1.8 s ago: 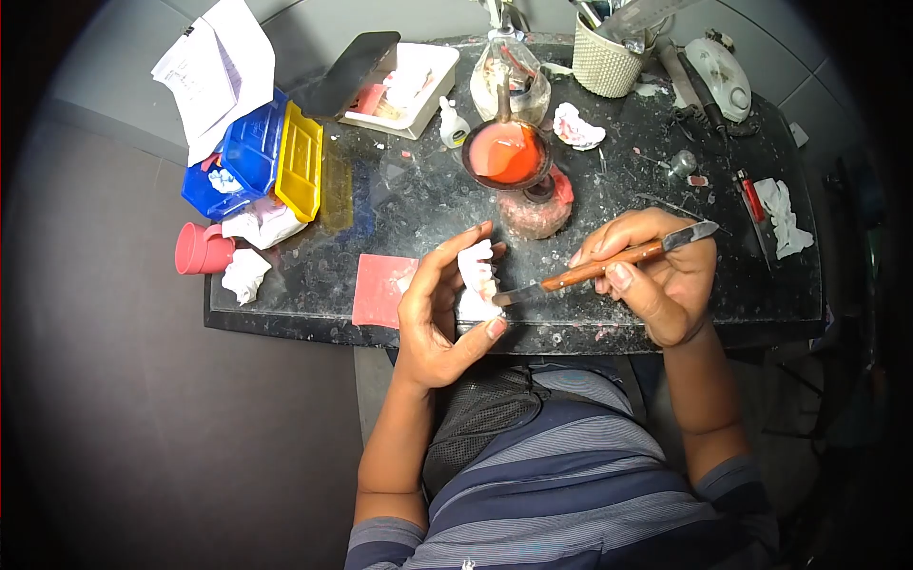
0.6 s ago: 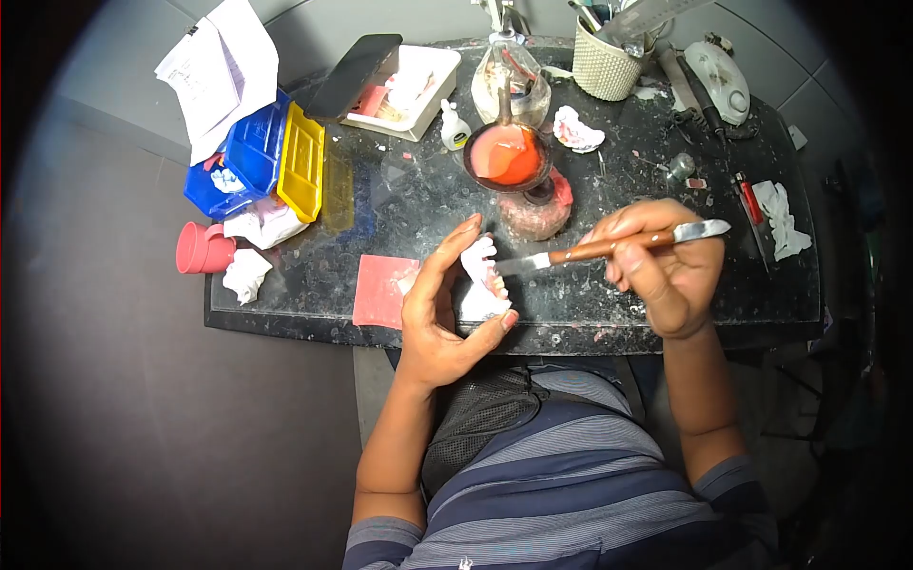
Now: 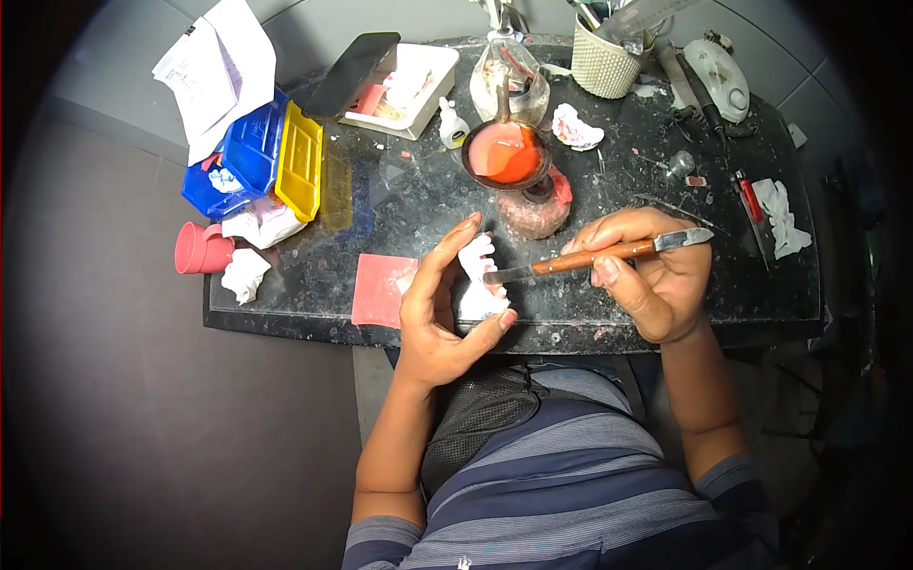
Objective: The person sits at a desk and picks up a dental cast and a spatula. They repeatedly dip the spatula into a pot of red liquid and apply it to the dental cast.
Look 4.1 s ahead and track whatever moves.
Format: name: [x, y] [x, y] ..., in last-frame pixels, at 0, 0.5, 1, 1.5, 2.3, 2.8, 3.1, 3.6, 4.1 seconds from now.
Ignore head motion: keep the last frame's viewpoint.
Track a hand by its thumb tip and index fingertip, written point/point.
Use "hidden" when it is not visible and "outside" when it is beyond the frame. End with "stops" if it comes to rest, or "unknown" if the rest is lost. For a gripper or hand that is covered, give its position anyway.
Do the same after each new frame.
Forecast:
wooden-handled metal spatula: [599, 255] [613, 235] [610, 234] [596, 248] [598, 255] stops
right hand: [607, 258]/[596, 241] [633, 239]/[620, 221] [626, 237]/[612, 216] [603, 257]/[592, 238] [609, 262]/[597, 242] stops

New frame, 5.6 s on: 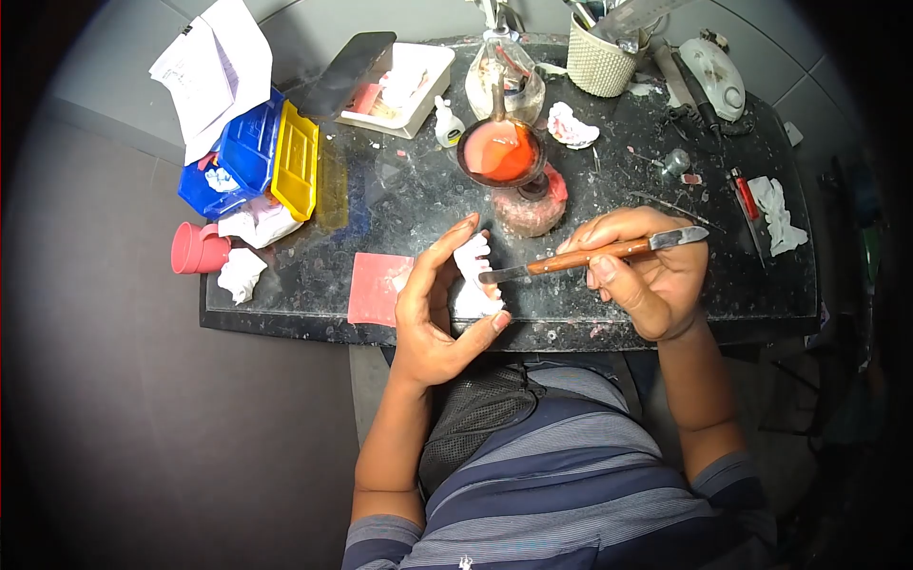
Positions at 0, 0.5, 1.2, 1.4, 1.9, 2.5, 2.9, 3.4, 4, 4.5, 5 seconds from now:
wooden-handled metal spatula: [593, 255] [593, 253] [621, 210] [596, 248] [593, 252] [624, 180] [592, 252] [591, 254] [625, 183] [592, 245] [590, 248]
right hand: [602, 257]/[591, 240] [604, 253]/[592, 239] [638, 212]/[630, 188] [610, 251]/[599, 231] [606, 255]/[595, 236] [638, 192]/[630, 171] [600, 257]/[588, 237] [599, 257]/[587, 237] [641, 192]/[629, 173] [605, 242]/[592, 224] [599, 254]/[588, 231]

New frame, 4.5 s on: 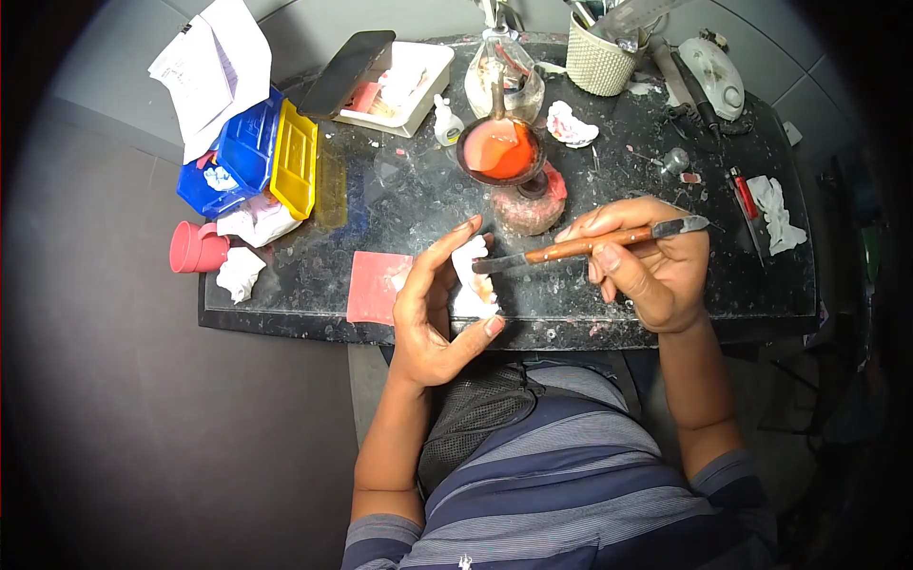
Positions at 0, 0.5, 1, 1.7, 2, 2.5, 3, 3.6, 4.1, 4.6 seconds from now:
wooden-handled metal spatula: [592, 244] [590, 247] [594, 246] [597, 244] [629, 201] [626, 199] [632, 207] [636, 207] [635, 210] [615, 171]
left hand: [500, 322]/[468, 227] [500, 323]/[468, 228] [498, 322]/[468, 226] [499, 323]/[469, 226] [497, 326]/[468, 232] [495, 340]/[469, 242] [493, 343]/[471, 245] [491, 345]/[470, 244] [492, 346]/[468, 244] [494, 336]/[464, 237]
right hand: [605, 241]/[592, 223] [599, 253]/[588, 229] [604, 249]/[590, 229] [610, 248]/[594, 229] [661, 196]/[643, 183] [668, 191]/[650, 176] [674, 196]/[657, 182] [674, 193]/[659, 181] [677, 195]/[660, 182] [647, 184]/[646, 163]

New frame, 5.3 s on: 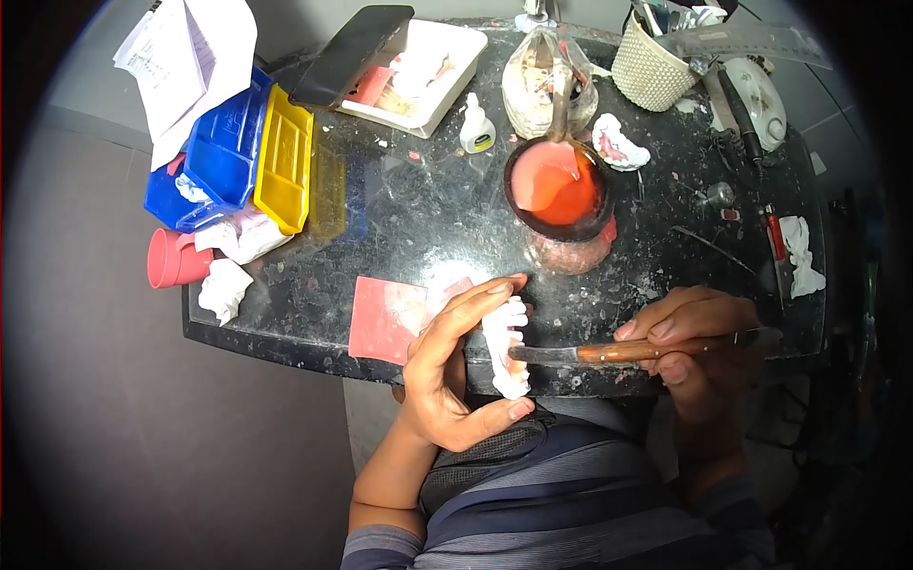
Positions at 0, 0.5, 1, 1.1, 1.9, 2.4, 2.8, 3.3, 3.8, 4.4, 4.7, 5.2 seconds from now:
wooden-handled metal spatula: [646, 349] [646, 344] [646, 341] [643, 349] [650, 346] [708, 292] [708, 288] [705, 286] [704, 285] [706, 284] [705, 282] [706, 275]
right hand: [656, 365]/[660, 336] [659, 358]/[661, 327] [658, 363]/[663, 324] [653, 364]/[658, 330] [664, 362]/[666, 331] [755, 294]/[736, 266] [757, 287]/[736, 260] [758, 286]/[737, 256] [755, 285]/[734, 257] [758, 285]/[736, 256] [753, 282]/[734, 255] [752, 273]/[734, 250]

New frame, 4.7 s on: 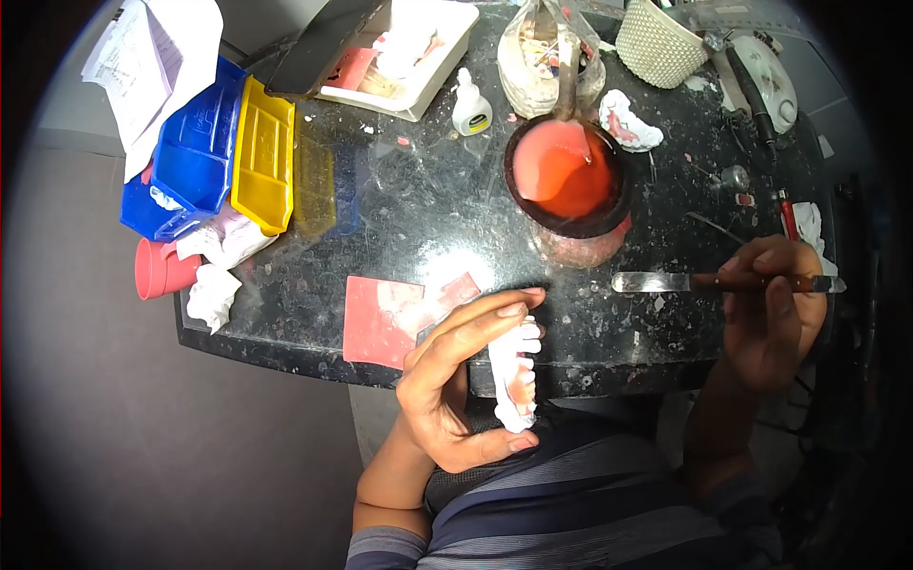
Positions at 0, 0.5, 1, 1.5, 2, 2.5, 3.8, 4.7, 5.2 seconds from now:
wooden-handled metal spatula: [730, 282] [730, 273] [732, 272] [730, 273] [731, 271] [732, 271] [731, 272] [738, 248] [728, 231]
right hand: [782, 285]/[761, 252] [781, 274]/[761, 246] [782, 274]/[761, 245] [778, 274]/[757, 245] [780, 274]/[760, 245] [781, 273]/[760, 244] [778, 271]/[757, 246] [784, 262]/[765, 234] [767, 247]/[754, 217]

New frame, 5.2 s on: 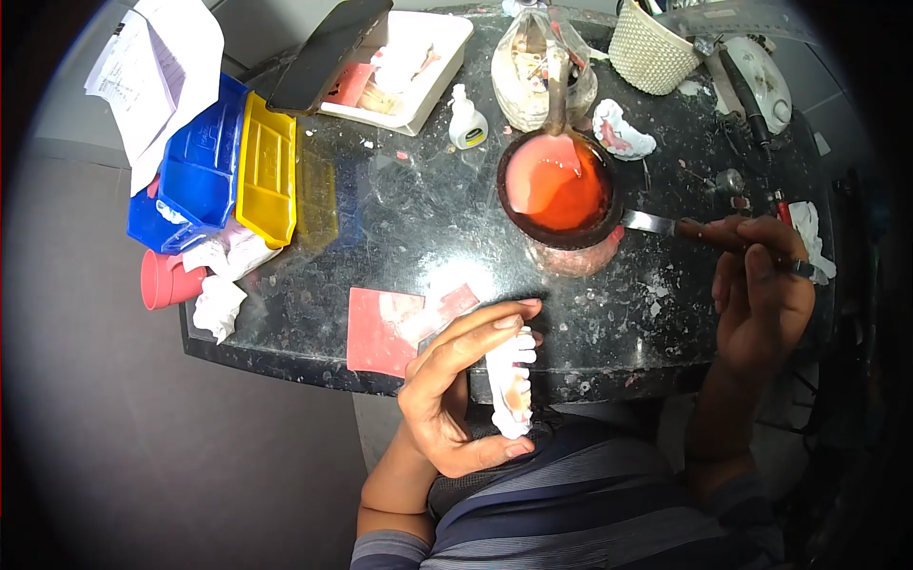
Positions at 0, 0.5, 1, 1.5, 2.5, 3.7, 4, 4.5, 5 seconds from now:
white dental cast with teeth and wax: [511, 380] [512, 381] [513, 385] [515, 385] [525, 379] [526, 378] [531, 378] [527, 378] [521, 377]
wooden-handled metal spatula: [719, 237] [720, 225] [682, 205] [678, 203] [691, 204] [683, 207] [679, 204] [684, 205] [687, 203]
left hand: [536, 450]/[512, 320] [539, 450]/[512, 319] [535, 443]/[506, 313] [538, 442]/[501, 307] [546, 441]/[503, 300] [548, 437]/[505, 299] [552, 437]/[512, 302] [549, 437]/[509, 304] [543, 436]/[502, 300]
right hand: [758, 251]/[745, 222] [771, 236]/[748, 210] [711, 193]/[687, 190] [702, 192]/[681, 190] [702, 190]/[694, 188] [697, 191]/[688, 191] [690, 188]/[682, 190] [696, 187]/[689, 188] [698, 188]/[690, 190]

